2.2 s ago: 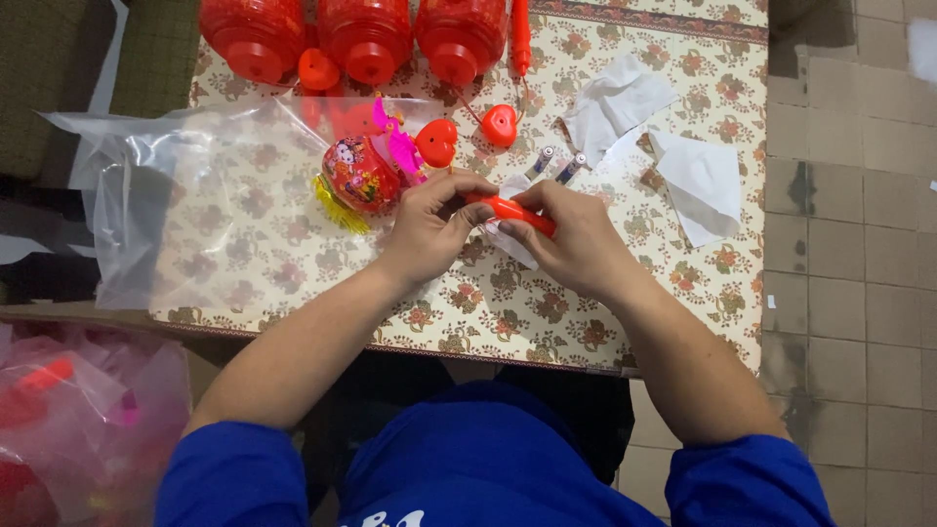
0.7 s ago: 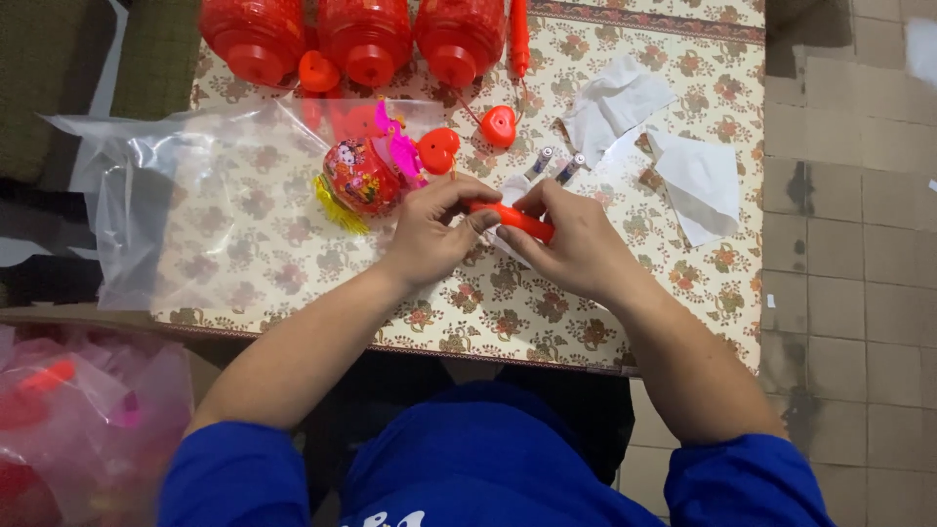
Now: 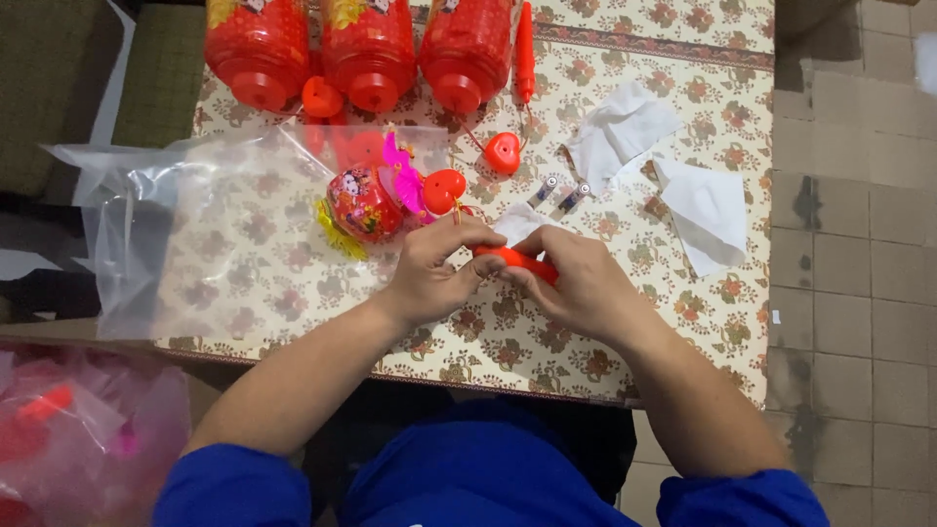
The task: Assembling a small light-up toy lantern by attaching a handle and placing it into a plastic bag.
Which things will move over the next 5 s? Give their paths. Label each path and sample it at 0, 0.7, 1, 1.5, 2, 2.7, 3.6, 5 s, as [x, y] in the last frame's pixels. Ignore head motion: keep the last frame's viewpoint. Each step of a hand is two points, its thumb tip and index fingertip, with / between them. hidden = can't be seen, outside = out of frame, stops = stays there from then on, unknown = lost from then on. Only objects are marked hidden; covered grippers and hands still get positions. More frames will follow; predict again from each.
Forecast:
red lantern handle stick: [518, 262] [523, 253] [526, 253] [524, 249] [521, 249] [503, 255] [514, 229] [505, 252]
white tissue: [517, 228] [517, 228] [517, 228] [517, 228] [517, 228] [517, 228] [517, 228] [525, 267]
left hand: [505, 258]/[504, 241] [501, 244]/[502, 232] [501, 244]/[501, 232] [500, 241]/[499, 228] [499, 241]/[498, 228] [500, 251]/[501, 239] [430, 213]/[431, 208] [459, 226]/[484, 210]
right hand: [512, 271]/[518, 254] [509, 263]/[518, 242] [510, 262]/[522, 234] [513, 261]/[524, 242] [513, 259]/[523, 240] [510, 255]/[510, 270] [528, 239]/[519, 228] [562, 255]/[546, 223]

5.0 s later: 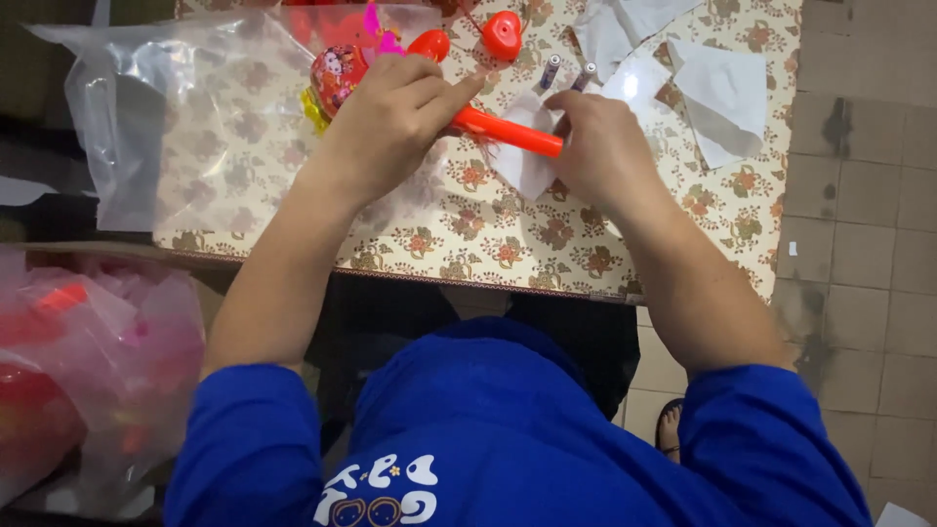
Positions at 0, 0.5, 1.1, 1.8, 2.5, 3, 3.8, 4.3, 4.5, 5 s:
red lantern handle stick: [501, 130] [506, 155] [510, 153] [495, 141] [480, 128] [475, 122] [475, 119] [474, 122] [468, 115] [472, 124]
white tissue: [524, 158] [512, 100] [495, 103] [491, 161] [498, 163] [516, 152] [521, 151] [520, 150] [515, 144] [509, 154]
left hand: [452, 104]/[477, 78] [488, 138]/[487, 118] [486, 111]/[464, 123] [498, 143]/[475, 138] [478, 133]/[474, 135] [453, 117]/[447, 106] [458, 122]/[445, 107] [456, 123]/[444, 107] [448, 113]/[439, 97] [458, 122]/[451, 120]
right hand: [563, 139]/[547, 109] [532, 125]/[531, 107] [522, 108]/[517, 152] [490, 154]/[493, 118] [497, 145]/[490, 142] [511, 143]/[505, 142] [520, 140]/[505, 140] [516, 133]/[508, 155] [519, 131]/[499, 118] [511, 140]/[491, 137]

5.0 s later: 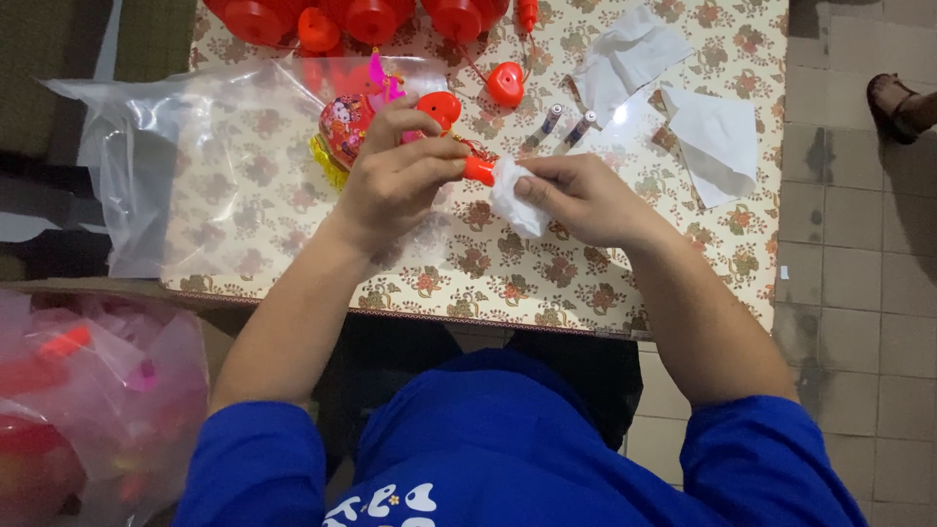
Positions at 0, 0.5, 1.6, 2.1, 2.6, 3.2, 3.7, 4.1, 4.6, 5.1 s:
red lantern handle stick: [482, 171] [479, 186] [542, 231] [504, 225] [510, 253] [524, 255] [523, 246] [521, 253] [540, 259] [589, 257]
white tissue: [517, 198] [507, 213] [510, 194] [488, 202] [493, 191] [497, 192] [512, 178] [507, 188] [517, 174] [516, 197]
left hand: [469, 171]/[463, 169] [481, 177]/[476, 183] [461, 179]/[460, 158] [518, 247]/[483, 214] [519, 274]/[493, 233] [532, 269]/[523, 250] [523, 258]/[526, 243] [532, 264]/[521, 244] [538, 288]/[535, 267] [463, 172]/[462, 115]
right hand: [520, 187]/[498, 181] [502, 198]/[482, 201] [500, 182]/[488, 210] [485, 189]/[469, 205] [496, 167]/[476, 195] [500, 179]/[478, 192] [518, 162]/[489, 177] [506, 168]/[491, 201] [510, 163]/[495, 177] [515, 186]/[509, 202]

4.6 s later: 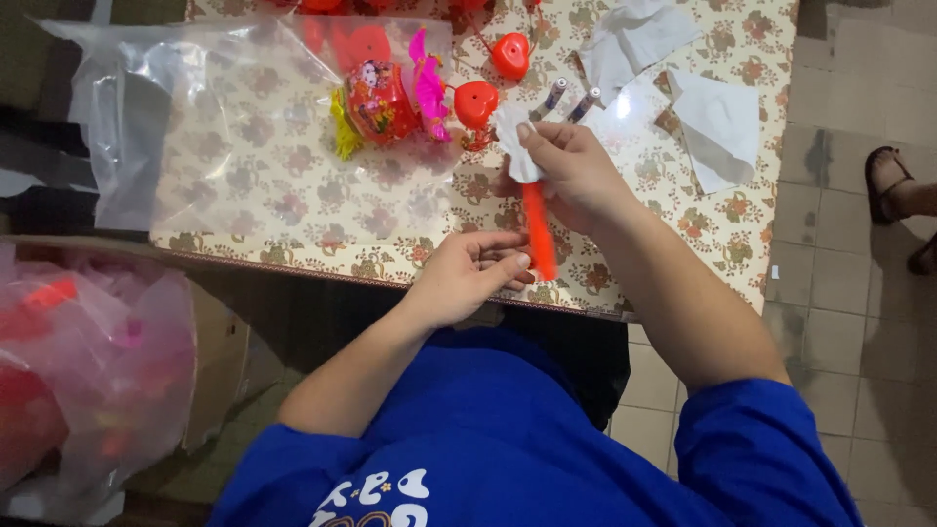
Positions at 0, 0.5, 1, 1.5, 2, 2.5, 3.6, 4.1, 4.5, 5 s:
red lantern handle stick: [536, 220] [585, 220] [568, 233] stops
small red toy lantern with pink roof: [385, 101] [385, 101] [403, 71] [401, 67] [435, 93] [438, 87] [446, 99] [444, 98] [443, 96] [443, 90]
white tissue: [517, 143] [515, 167] [527, 121] [481, 146] [488, 138] [507, 134] [502, 163] [503, 163] [504, 138] [518, 124]
left hand: [532, 260]/[530, 241] [462, 136]/[464, 76] [465, 159]/[465, 131] [438, 152]/[475, 94] [462, 172]/[489, 116] [483, 154]/[497, 110] [473, 156]/[486, 124] [471, 147]/[486, 116] stops
right hand: [511, 130]/[494, 146] [514, 154]/[507, 172] [541, 111]/[536, 137] [484, 138]/[489, 117] [478, 153]/[485, 94] [507, 120]/[506, 145] [504, 132]/[495, 136] [507, 137]/[507, 128] [499, 155]/[503, 136] [512, 139]/[513, 122]

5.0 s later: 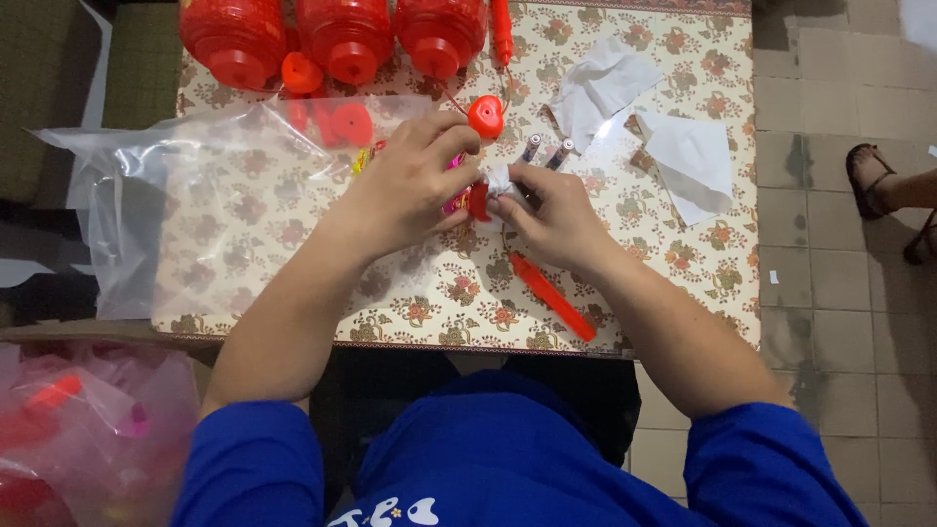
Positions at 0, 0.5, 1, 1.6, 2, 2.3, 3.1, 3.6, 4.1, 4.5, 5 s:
small red toy lantern with pink roof: [422, 177] [425, 179] [426, 180] [429, 186] [434, 182] [431, 177] [441, 173] [454, 181] [454, 197] [457, 206] [449, 206]
white tissue: [499, 184] [499, 195] [498, 184] [506, 216] [503, 216] [503, 200] [534, 173] [499, 164] [490, 180] [487, 187] [502, 181]
left hand: [458, 209]/[470, 175] [464, 216]/[477, 178] [465, 218]/[476, 178] [470, 209]/[478, 185] [464, 216]/[490, 170] [429, 240]/[442, 94] [449, 219]/[448, 132] [471, 227]/[452, 142] [458, 238]/[464, 149] [470, 248]/[471, 168] [451, 252]/[461, 164]
right hand: [494, 199]/[494, 182] [492, 212]/[496, 186] [497, 209]/[491, 191] [496, 197]/[477, 195] [479, 219]/[478, 204] [499, 195]/[485, 204] [555, 158]/[554, 138] [504, 195]/[497, 181] [501, 193]/[501, 187] [493, 204]/[502, 189] [510, 179]/[512, 174]

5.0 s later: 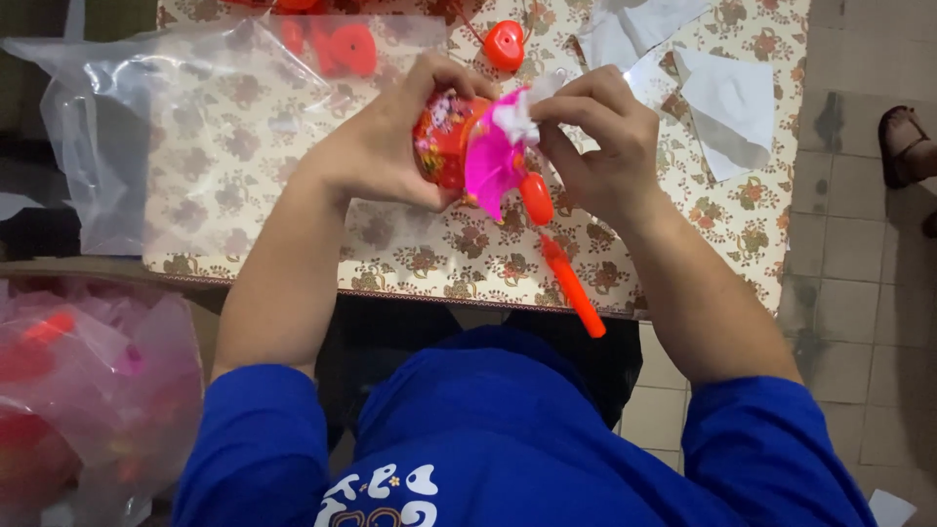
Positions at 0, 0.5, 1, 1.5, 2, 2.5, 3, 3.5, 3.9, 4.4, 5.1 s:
small red toy lantern with pink roof: [460, 143] [456, 145] [452, 106] [445, 110] [442, 112] [435, 111] [429, 113] [433, 175] [430, 194] [431, 189] [433, 147]
white tissue: [520, 117] [514, 121] [539, 78] [518, 105] [497, 126] [517, 129] [508, 140] [499, 180] [500, 194] [498, 189] [512, 156]
left hand: [459, 196]/[476, 92] [453, 194]/[471, 102] [482, 169]/[457, 50] [472, 169]/[468, 54] [475, 160]/[452, 74] [459, 146]/[450, 75] [455, 152]/[446, 84] [442, 233]/[472, 163] [427, 233]/[463, 194] [431, 223]/[469, 185] [450, 206]/[470, 137]
right hand: [528, 116]/[532, 110] [531, 129]/[526, 121] [558, 102]/[551, 98] [534, 117]/[530, 103] [520, 129]/[515, 120] [541, 129]/[534, 118] [510, 149]/[519, 142] [505, 172]/[502, 170] [508, 190]/[503, 189] [508, 183]/[501, 187] [518, 153]/[515, 153]

